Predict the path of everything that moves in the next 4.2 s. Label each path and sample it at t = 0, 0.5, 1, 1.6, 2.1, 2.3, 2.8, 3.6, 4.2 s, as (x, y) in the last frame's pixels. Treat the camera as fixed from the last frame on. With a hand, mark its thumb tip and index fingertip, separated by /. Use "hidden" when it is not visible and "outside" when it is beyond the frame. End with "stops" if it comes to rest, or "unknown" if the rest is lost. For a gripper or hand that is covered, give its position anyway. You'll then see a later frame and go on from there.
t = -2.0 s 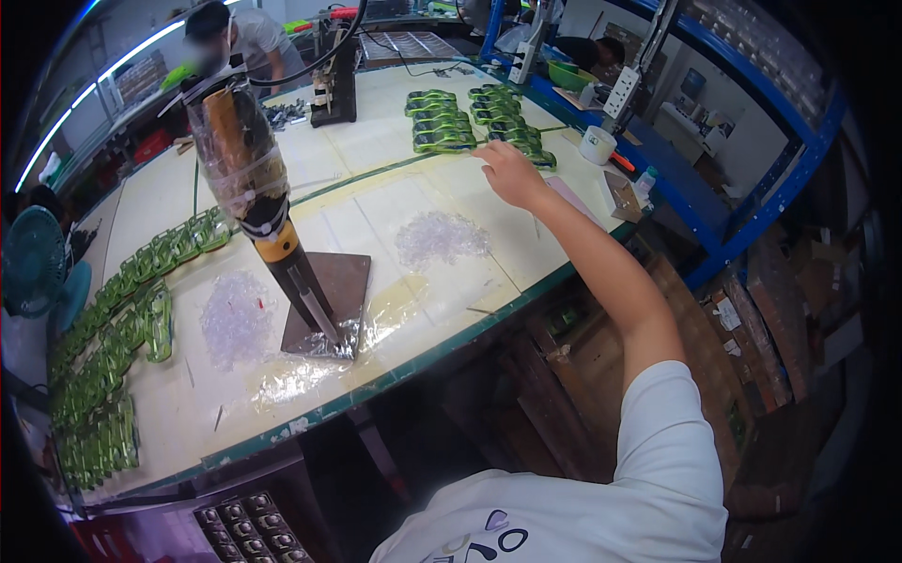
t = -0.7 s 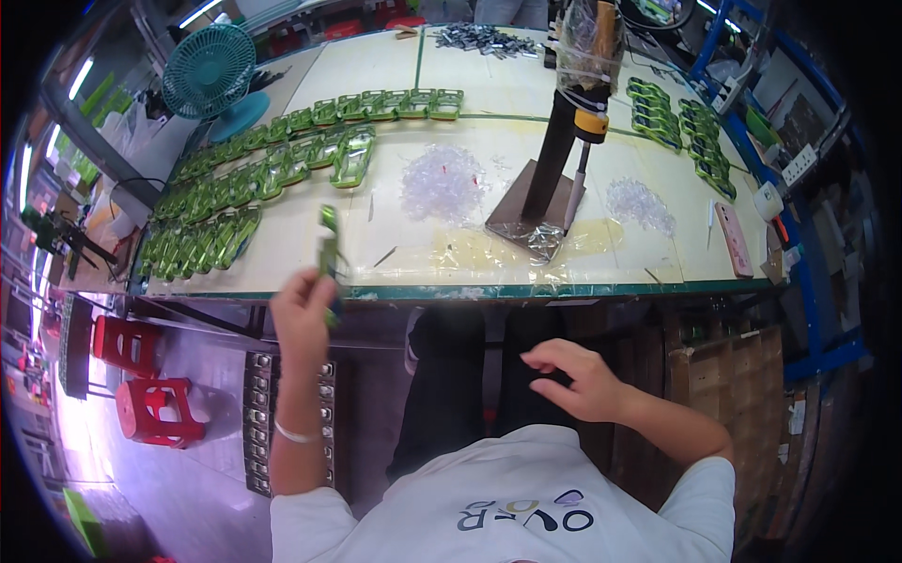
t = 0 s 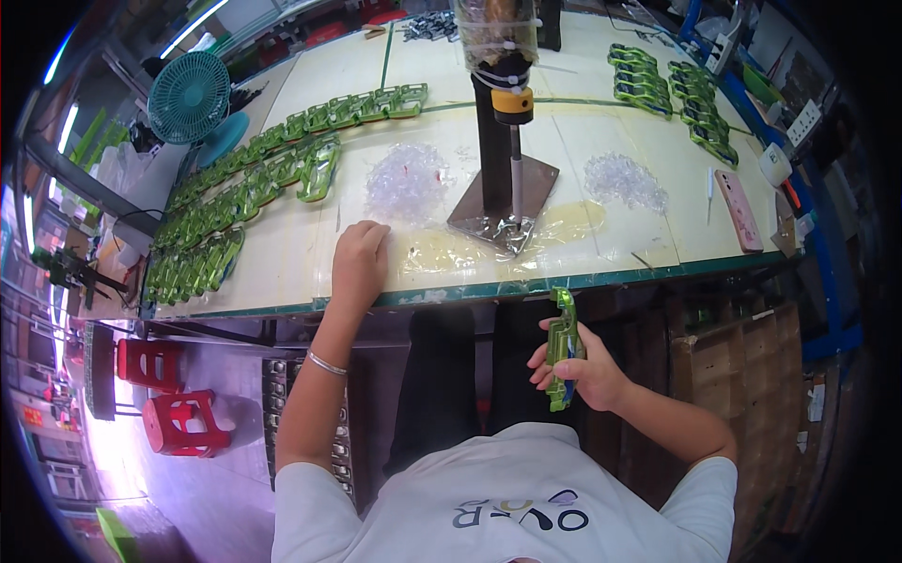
green toy car body shell: (562, 349) (576, 356) (574, 355) (566, 348) (571, 346) (572, 348) (571, 357) (552, 366) (540, 388)
small clear plastic lens: hidden hidden (436, 296) (547, 359) hidden hidden hidden hidden hidden
left hand: (381, 239)/(383, 229) (383, 246)/(379, 245) (430, 277)/(434, 271) (543, 357)/(541, 351) (542, 378)/(550, 362) (546, 377)/(555, 354) (554, 384)/(564, 353) (524, 343)/(540, 341) (506, 351)/(529, 359)
right hand: (556, 369)/(544, 327) (571, 385)/(558, 334) (567, 386)/(559, 333) (563, 386)/(572, 325) (564, 382)/(576, 318) (566, 384)/(576, 320) (570, 387)/(574, 333) (557, 399)/(563, 344) (634, 207)/(636, 205)

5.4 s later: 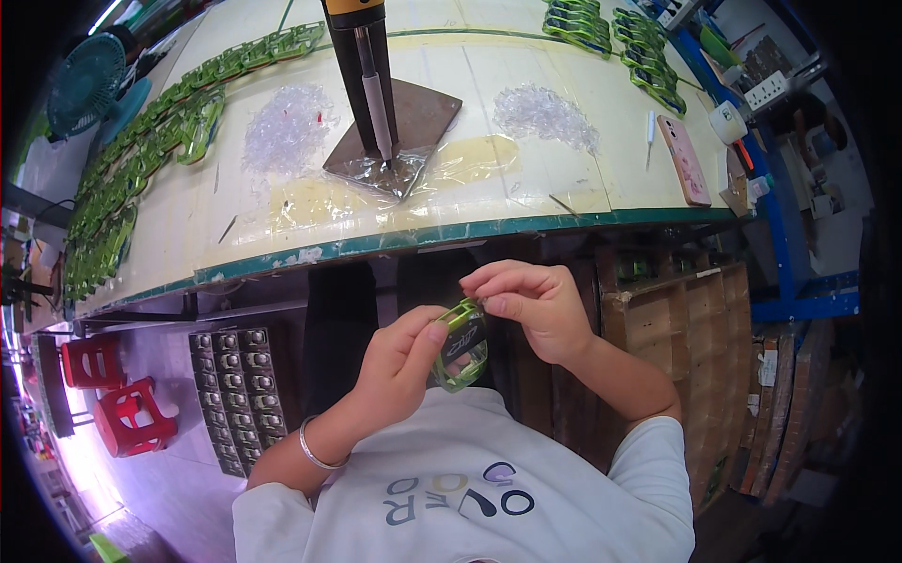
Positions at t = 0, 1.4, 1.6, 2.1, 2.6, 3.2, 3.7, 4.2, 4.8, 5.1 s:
green toy car body shell: (461, 345) (436, 309) (440, 301) (440, 323) (446, 235) (452, 227) (471, 223) (472, 221) (460, 191) (466, 191)
left hand: (438, 325)/(460, 323) (390, 291)/(426, 285) (398, 302)/(432, 284) (379, 305)/(418, 245) (416, 268)/(405, 173) (402, 235)/(410, 168) (445, 247)/(415, 172) (451, 241)/(421, 170) (462, 320)/(373, 184) (463, 333)/(371, 189)
right hand: (489, 304)/(478, 291) (435, 370)/(436, 289) (435, 353)/(413, 315) (455, 321)/(441, 239) (486, 171)/(402, 183) (498, 157)/(397, 182) (523, 161)/(433, 174) (515, 162)/(435, 179) (496, 139)/(430, 167) (499, 137)/(414, 172)

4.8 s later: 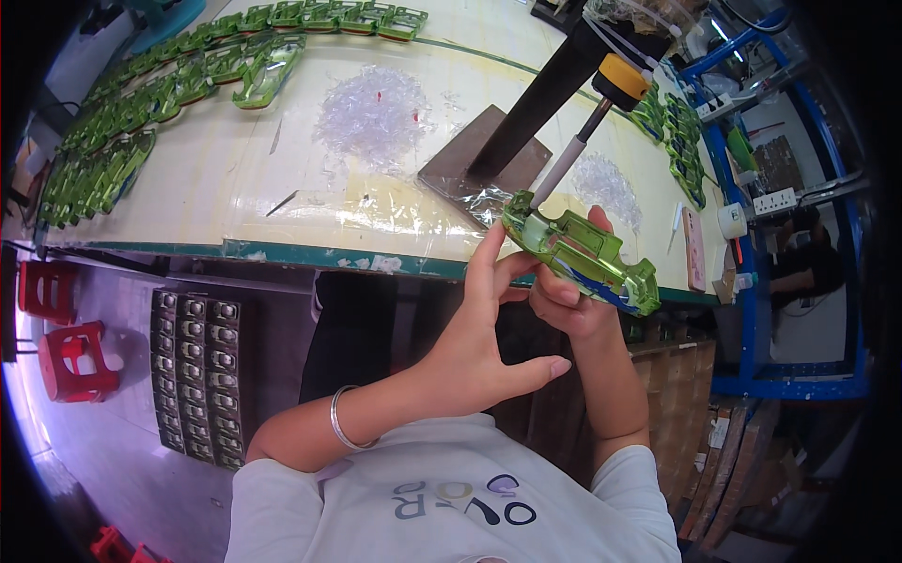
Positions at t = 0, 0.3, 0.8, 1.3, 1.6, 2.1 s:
green toy car body shell: (578, 255) (582, 256) (581, 260) (657, 231) (669, 171) (639, 138)
left hand: (557, 366)/(500, 219) (558, 377)/(500, 224) (551, 381)/(496, 232) (518, 480)/(563, 434) unknown
right hand: (598, 211)/(559, 225) (599, 210)/(537, 221) (595, 214)/(555, 235) (680, 214)/(643, 202) (654, 179)/(670, 159) (646, 162)/(650, 135)

